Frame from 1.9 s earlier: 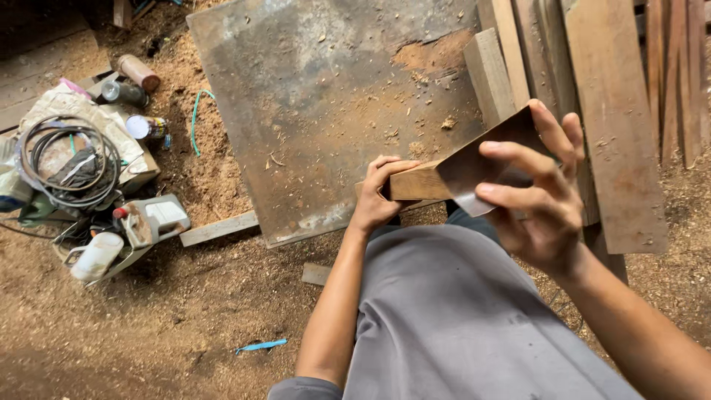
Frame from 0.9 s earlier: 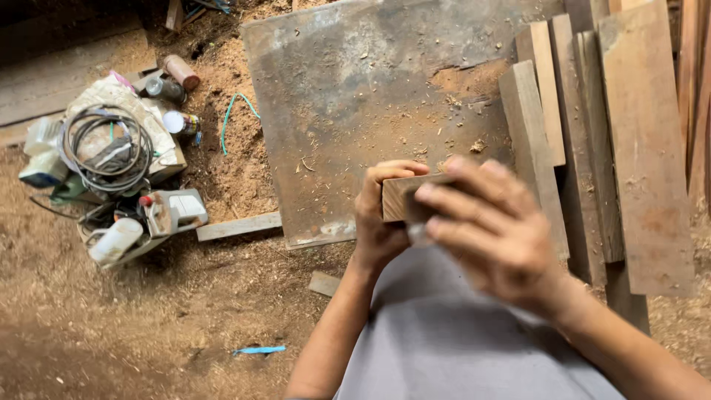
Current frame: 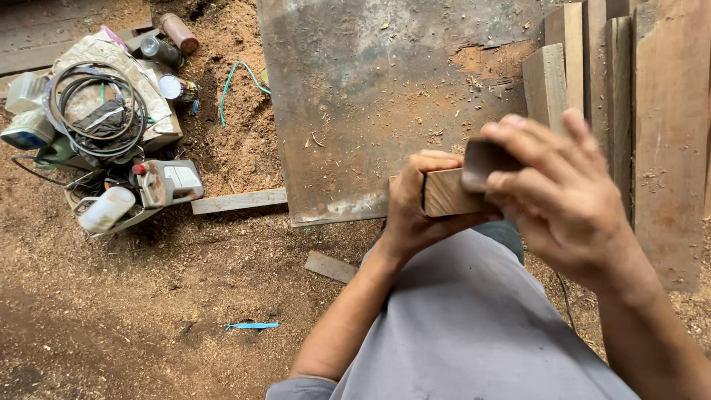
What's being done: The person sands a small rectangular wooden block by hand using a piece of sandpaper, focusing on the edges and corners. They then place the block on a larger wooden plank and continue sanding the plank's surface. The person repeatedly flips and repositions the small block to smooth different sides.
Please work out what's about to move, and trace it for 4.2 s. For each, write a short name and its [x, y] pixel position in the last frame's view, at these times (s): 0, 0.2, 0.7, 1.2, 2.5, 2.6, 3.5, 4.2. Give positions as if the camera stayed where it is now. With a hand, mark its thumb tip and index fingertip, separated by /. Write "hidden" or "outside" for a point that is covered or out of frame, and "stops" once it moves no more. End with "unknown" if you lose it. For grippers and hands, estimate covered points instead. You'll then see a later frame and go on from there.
short brown wooden plank: [447, 192] [436, 196] [458, 190] [482, 191] [451, 194] [480, 198] [476, 179] [474, 161]
dark piece of sandpaper: [484, 164] [461, 198] [504, 172] [529, 161] [500, 180] [521, 179] [524, 166] [533, 176]
left hand: [490, 217]/[451, 166] [492, 216]/[455, 167] [502, 212]/[459, 168] [519, 209]/[479, 167] [538, 205]/[504, 166] [534, 218]/[500, 171] [523, 186]/[471, 154] [500, 173]/[448, 150]
right hand: [486, 197]/[480, 189] [471, 232]/[475, 214] [516, 200]/[513, 185] [531, 197]/[526, 178] [526, 213]/[513, 196] [540, 205]/[531, 189] [534, 202]/[526, 190] [546, 207]/[538, 196]

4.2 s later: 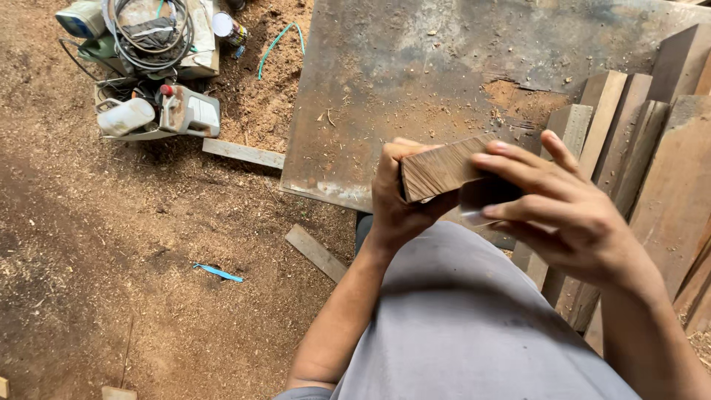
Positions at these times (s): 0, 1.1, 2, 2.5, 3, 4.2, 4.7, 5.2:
short brown wooden plank: [444, 170] [464, 206] [480, 175] [457, 196] [472, 200] [491, 189] [488, 204] [516, 187]
dark piece of sandpaper: [487, 198] [505, 171] [471, 197] [480, 215] [515, 177] [538, 190] [515, 222] [559, 166]
left hand: [465, 191]/[425, 151] [493, 225]/[472, 168] [486, 225]/[474, 155] [491, 245]/[502, 139] [490, 239]/[495, 143] [494, 241]/[496, 136] [513, 241]/[523, 151] [518, 237]/[525, 139]
right hand: [490, 232]/[484, 216] [509, 204]/[500, 193] [474, 237]/[466, 230] [457, 251]/[487, 215] [475, 235]/[478, 167] [487, 227]/[523, 173] [486, 252]/[512, 195] [508, 207]/[542, 147]

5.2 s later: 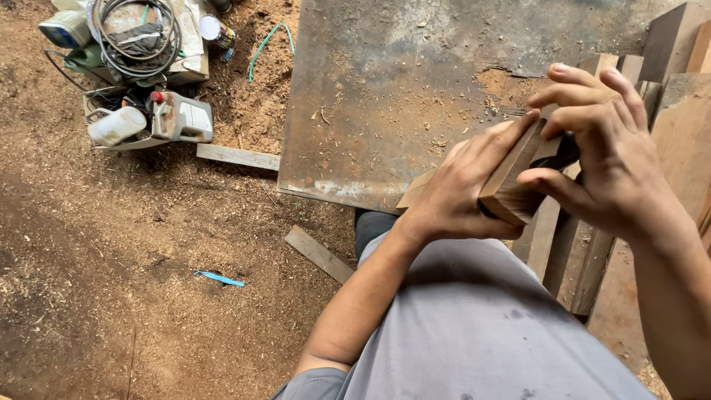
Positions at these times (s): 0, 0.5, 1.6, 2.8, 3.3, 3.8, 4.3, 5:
short brown wooden plank: [514, 178] [493, 194] [497, 197] [475, 187] [461, 203] [456, 206] [470, 215] [444, 216]
dark piece of sandpaper: [558, 153] [509, 226] [521, 173] [521, 179] [480, 208] [473, 201] [495, 176] [480, 196]
left hand: [518, 228]/[521, 127] [522, 236]/[538, 148] [515, 227]/[520, 136] [489, 224]/[488, 131] [492, 231]/[506, 174] [493, 235]/[500, 163] [488, 241]/[497, 174] [483, 240]/[487, 166]
right hand: [507, 198]/[539, 135] [487, 254]/[500, 192] [489, 207]/[492, 158] [475, 214]/[495, 150] [463, 232]/[473, 172] [453, 229]/[457, 162] [463, 228]/[456, 170] [447, 267]/[427, 201]

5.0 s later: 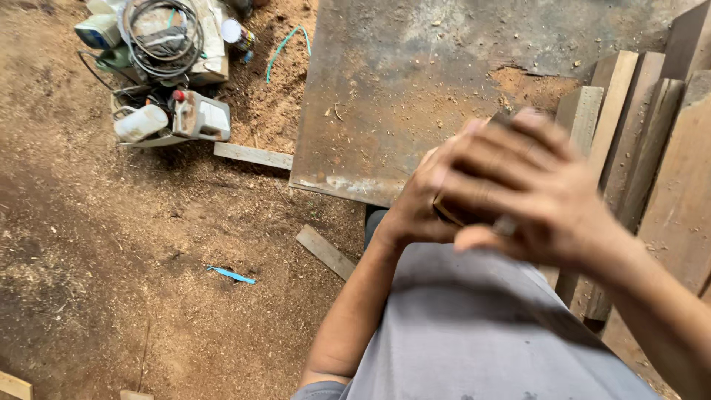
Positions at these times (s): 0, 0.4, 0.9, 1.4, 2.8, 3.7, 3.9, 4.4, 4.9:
short brown wooden plank: [450, 209] [454, 208] [459, 207] [460, 186] [410, 156] [436, 166] [424, 174] [424, 170] [392, 195]
dark piece of sandpaper: [483, 183] [485, 195] [508, 173] [484, 215] [419, 181] [410, 188] [450, 167] [481, 177] [376, 152]
left hand: [489, 234]/[492, 158] [482, 203]/[483, 136] [484, 230]/[489, 136] [473, 243]/[501, 138] [405, 217]/[425, 112] [424, 212]/[441, 122] [425, 223]/[448, 123] [419, 202]/[438, 146] [402, 219]/[427, 168]
right hand: [451, 252]/[432, 189] [475, 284]/[434, 221] [493, 238]/[464, 201] [465, 268]/[453, 206] [403, 197]/[412, 189] [409, 205]/[408, 209] [428, 193]/[431, 196] [483, 174]/[481, 184] [389, 182]/[392, 168]

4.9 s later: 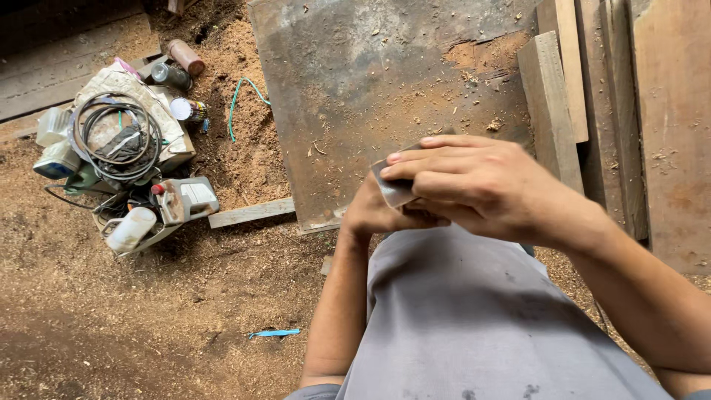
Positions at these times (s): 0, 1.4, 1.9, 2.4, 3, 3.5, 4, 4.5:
short brown wooden plank: [417, 207] [413, 186] [410, 186] [413, 184] [417, 186] [405, 199] [410, 198] [415, 196]
dark piece of sandpaper: [398, 180] [436, 197] [435, 194] [443, 196] [451, 187] [438, 219] [419, 215] [456, 197]
left hand: [438, 226]/[439, 167] [438, 212]/[437, 159] [437, 206]/[427, 150] [441, 208]/[429, 154] [442, 206]/[426, 159] [440, 211]/[429, 161] [441, 224]/[424, 166] [439, 220]/[432, 162]
right hand: [423, 205]/[421, 190] [421, 240]/[442, 187] [415, 232]/[418, 147] [420, 235]/[420, 151] [434, 225]/[431, 135] [429, 255]/[413, 169] [414, 255]/[387, 173] [445, 251]/[414, 169]

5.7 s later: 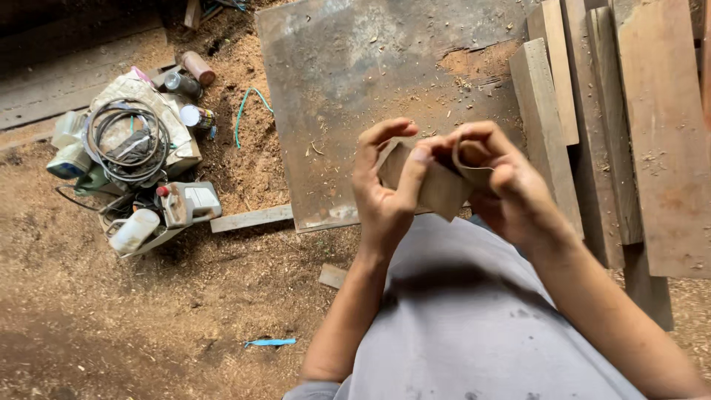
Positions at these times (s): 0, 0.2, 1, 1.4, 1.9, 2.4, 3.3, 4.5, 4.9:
short brown wooden plank: [431, 183] [420, 208] [385, 207] [425, 181] [444, 166] [445, 159] [440, 163] [443, 164] [435, 169]
dark piece of sandpaper: [473, 164] [428, 179] [392, 200] [429, 184] [403, 181] [381, 175] [372, 169] [409, 157] [448, 151]
left hand: [423, 154]/[404, 125] [403, 174]/[371, 146] [344, 191]/[366, 204] [390, 167]/[405, 185] [347, 150]/[362, 163] [373, 174]/[374, 161] [360, 170]/[361, 162] [389, 188]/[371, 158] [413, 199]/[396, 155]
right hand: [499, 172]/[452, 141] [453, 182]/[412, 166] [394, 209]/[395, 214] [429, 192]/[429, 200] [400, 183]/[409, 185] [375, 176]/[379, 171] [377, 177]/[371, 169] [402, 164]/[405, 162] [441, 160]/[442, 157]

